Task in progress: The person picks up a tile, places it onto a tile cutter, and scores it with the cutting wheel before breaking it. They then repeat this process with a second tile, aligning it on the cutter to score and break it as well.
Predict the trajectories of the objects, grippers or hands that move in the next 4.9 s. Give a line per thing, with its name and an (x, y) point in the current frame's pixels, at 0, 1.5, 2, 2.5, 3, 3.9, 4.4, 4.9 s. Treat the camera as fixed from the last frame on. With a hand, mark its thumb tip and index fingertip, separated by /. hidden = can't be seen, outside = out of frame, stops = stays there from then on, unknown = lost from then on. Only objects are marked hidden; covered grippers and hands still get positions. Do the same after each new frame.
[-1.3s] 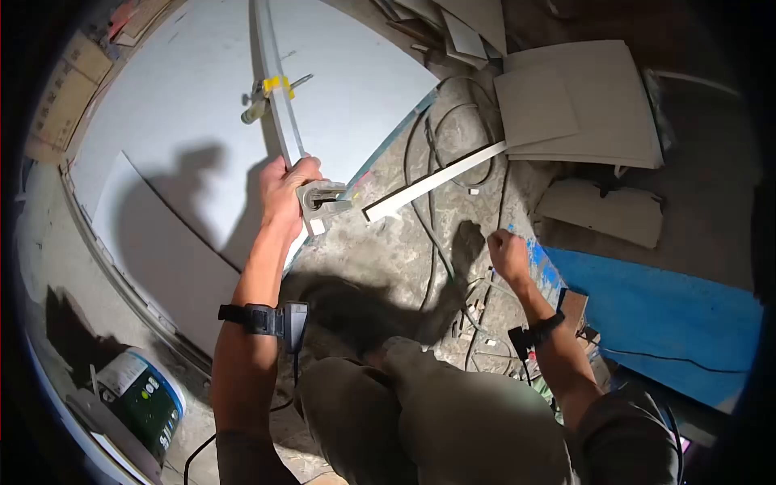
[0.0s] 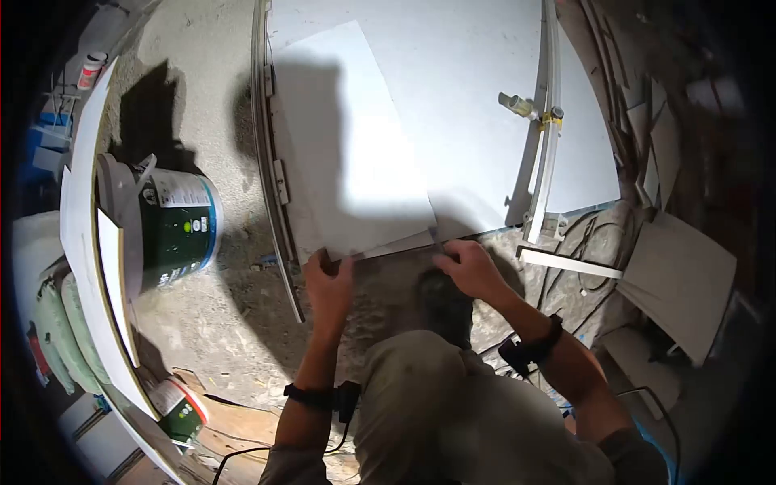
white rectangular tile: (346, 145) (360, 183) (358, 175) (349, 148) (334, 118) (344, 137) stops
narrow white tile strip: hidden hidden hidden hidden (395, 116) (482, 91) (620, 262) (600, 276)
left hand: (346, 257)/(320, 249) (320, 259)/(326, 251) (315, 238)/(309, 234) (351, 202)/(330, 183) (348, 200)/(328, 178) (348, 206)/(331, 186) (389, 173)/(330, 154) (384, 157)/(318, 148)
right hand: (439, 255)/(447, 255) (432, 259)/(440, 270) (441, 241)/(446, 249) (438, 170)/(443, 174) (438, 177)/(439, 176) (532, 199)/(528, 207) (588, 339)/(582, 341) (548, 326)/(550, 321)

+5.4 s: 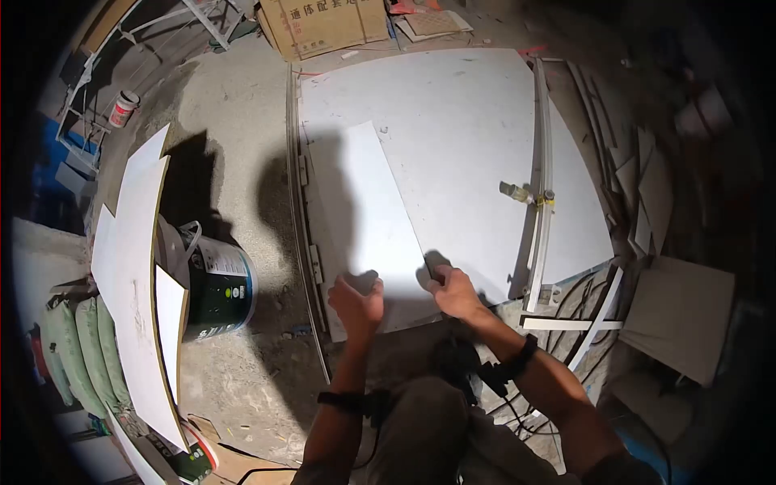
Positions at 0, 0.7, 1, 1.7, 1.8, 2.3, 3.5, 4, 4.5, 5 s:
white rectangular tile: (370, 224) (384, 221) (465, 154) (653, 351) (641, 367) (607, 382) (603, 336) stops
white tile with brown stain: (136, 297) (136, 297) hidden hidden hidden hidden (139, 325) (140, 317) (156, 336) (219, 274)
left hand: (378, 282)/(337, 273) (353, 273)/(352, 278) (423, 261)/(411, 253) (522, 314)/(523, 300) (498, 308)/(498, 297) (406, 317)/(403, 310) (159, 427)/(170, 421) (174, 440)/(180, 437) (254, 457)/(264, 448) (361, 425)/(362, 412)
right hand: (430, 282)/(435, 276) (443, 275)/(452, 277) (524, 289)/(528, 300) (641, 426)/(634, 439) (629, 436)/(622, 448) (602, 437)/(598, 446) (495, 347)/(504, 335) (471, 346)/(487, 343) (265, 374)/(284, 389) (275, 286)/(280, 307)

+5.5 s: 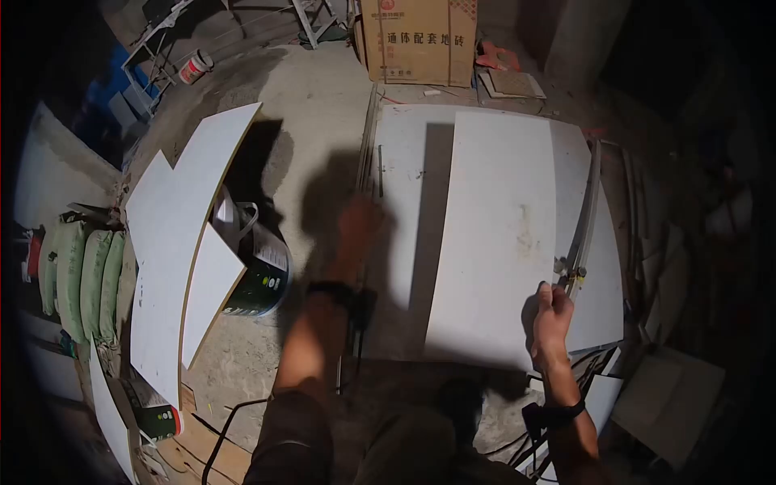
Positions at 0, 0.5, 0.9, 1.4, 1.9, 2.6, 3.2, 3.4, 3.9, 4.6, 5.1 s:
white tile with brown stain: (497, 236) (439, 250) (430, 249) (427, 245) (426, 246) (427, 247) (415, 249) stops
left hand: (376, 208)/(366, 208) (386, 163)/(371, 162) (386, 162)/(374, 160) (383, 166)/(371, 161) (387, 166)/(372, 162) (385, 161)/(374, 160) (372, 157)/(369, 160) (373, 157)/(369, 159) (374, 157)/(365, 145) (376, 251)/(343, 233) (373, 250)/(342, 231)
right hand: (545, 281)/(536, 295) (493, 282)/(490, 293) (482, 276)/(481, 283) (475, 277)/(481, 265) (471, 280)/(480, 264) (471, 281)/(480, 264) (458, 289)/(471, 264) (454, 293)/(464, 268) (444, 290)/(457, 264) (454, 265)/(451, 261) (518, 250)/(514, 236)

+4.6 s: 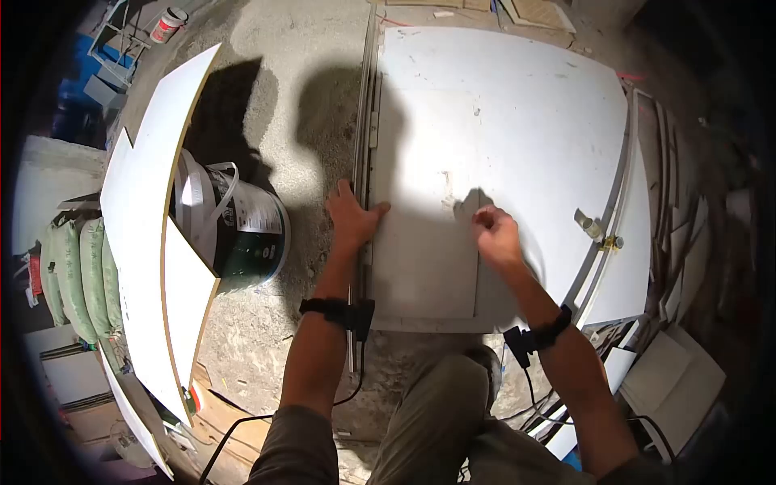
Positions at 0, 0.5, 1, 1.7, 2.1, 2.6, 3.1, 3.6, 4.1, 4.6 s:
ruler-style tile cutter with yellow scoring head: (611, 241) (611, 241) (610, 236) (593, 309) (471, 409) (464, 405) (460, 403) (467, 357) (473, 244) (469, 174)
left hand: (386, 206)/(344, 185) (382, 203)/(342, 180) (438, 209)/(422, 179) (397, 315)/(408, 312) (321, 383)/(337, 372) (350, 389)/(355, 379) (344, 370)/(348, 362) (330, 315)/(335, 315) (334, 205)/(339, 205) (339, 149)/(339, 149)
right hand: (480, 224)/(476, 218) (559, 216)/(556, 198) (613, 239)/(607, 231) (613, 315)/(608, 289) (491, 410)/(493, 402) (466, 405)/(468, 395) (464, 406)/(463, 389) (469, 363)/(473, 345) (490, 258)/(497, 237) (500, 226)/(501, 216)

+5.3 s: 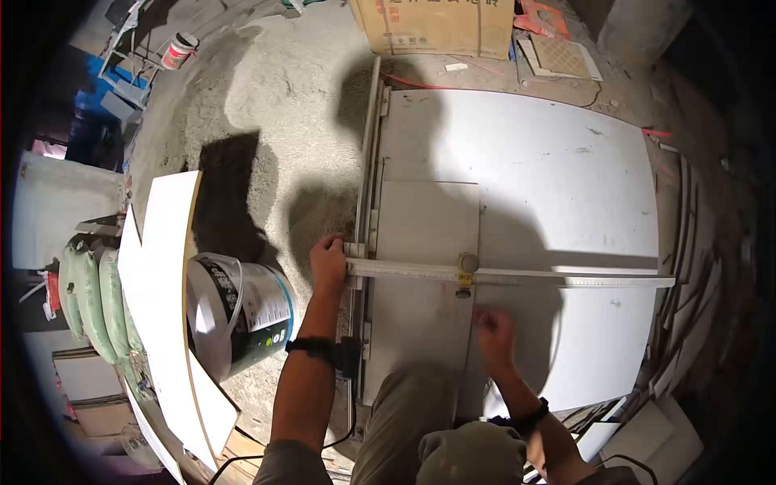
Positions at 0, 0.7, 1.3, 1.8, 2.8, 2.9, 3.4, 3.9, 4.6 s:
ruler-style tile cutter with yellow scoring head: (467, 275) (470, 191) (469, 187) (466, 183) (463, 182) (461, 180) (461, 183) (462, 183) (465, 188)
left hand: (338, 241)/(342, 235) (343, 170)/(346, 171) (345, 169)/(351, 167) (343, 177)/(347, 178) (345, 173)/(348, 172) (346, 173)/(351, 171) (343, 180)/(347, 178) stops
right hand: (479, 319)/(478, 321) (452, 190)/(464, 185) (446, 177)/(463, 182) (447, 177)/(459, 180) (448, 177)/(458, 177) (447, 177)/(458, 177) (442, 174)/(454, 175) (443, 174)/(456, 170) (447, 183)/(459, 175)

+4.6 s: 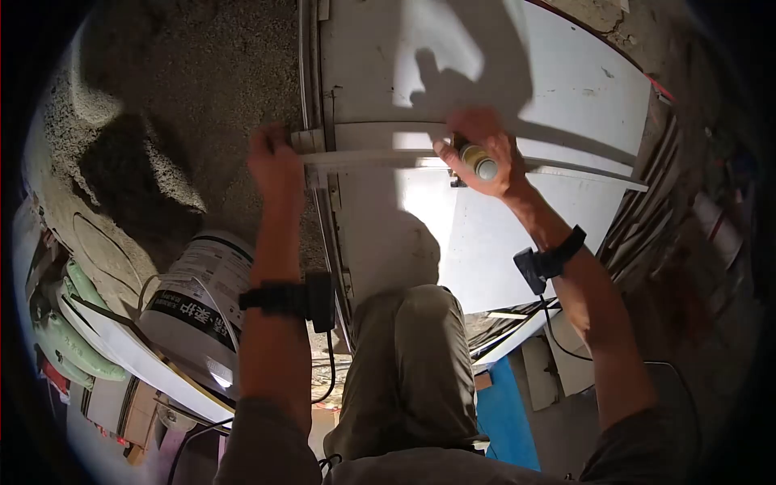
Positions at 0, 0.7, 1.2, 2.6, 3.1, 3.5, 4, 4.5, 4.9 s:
ruler-style tile cutter with yellow scoring head: (461, 159) (449, 244) (443, 286) (435, 313) (429, 338) (431, 341) (439, 350) (479, 363) (540, 299)
left hand: (278, 142)/(284, 134) (293, 227)/(300, 219) (306, 271)/(309, 263) (325, 285)/(325, 284) (333, 315)/(332, 310) (336, 323)/(334, 317) (347, 344)/(340, 337) (428, 378)/(428, 370) (501, 323)/(495, 315)
right hand: (439, 153)/(454, 138) (435, 233)/(446, 197) (433, 281)/(435, 253) (429, 306)/(429, 287) (426, 331)/(426, 315) (422, 339)/(426, 326) (418, 354)/(424, 346) (468, 372)/(483, 353) (470, 338)/(474, 334)

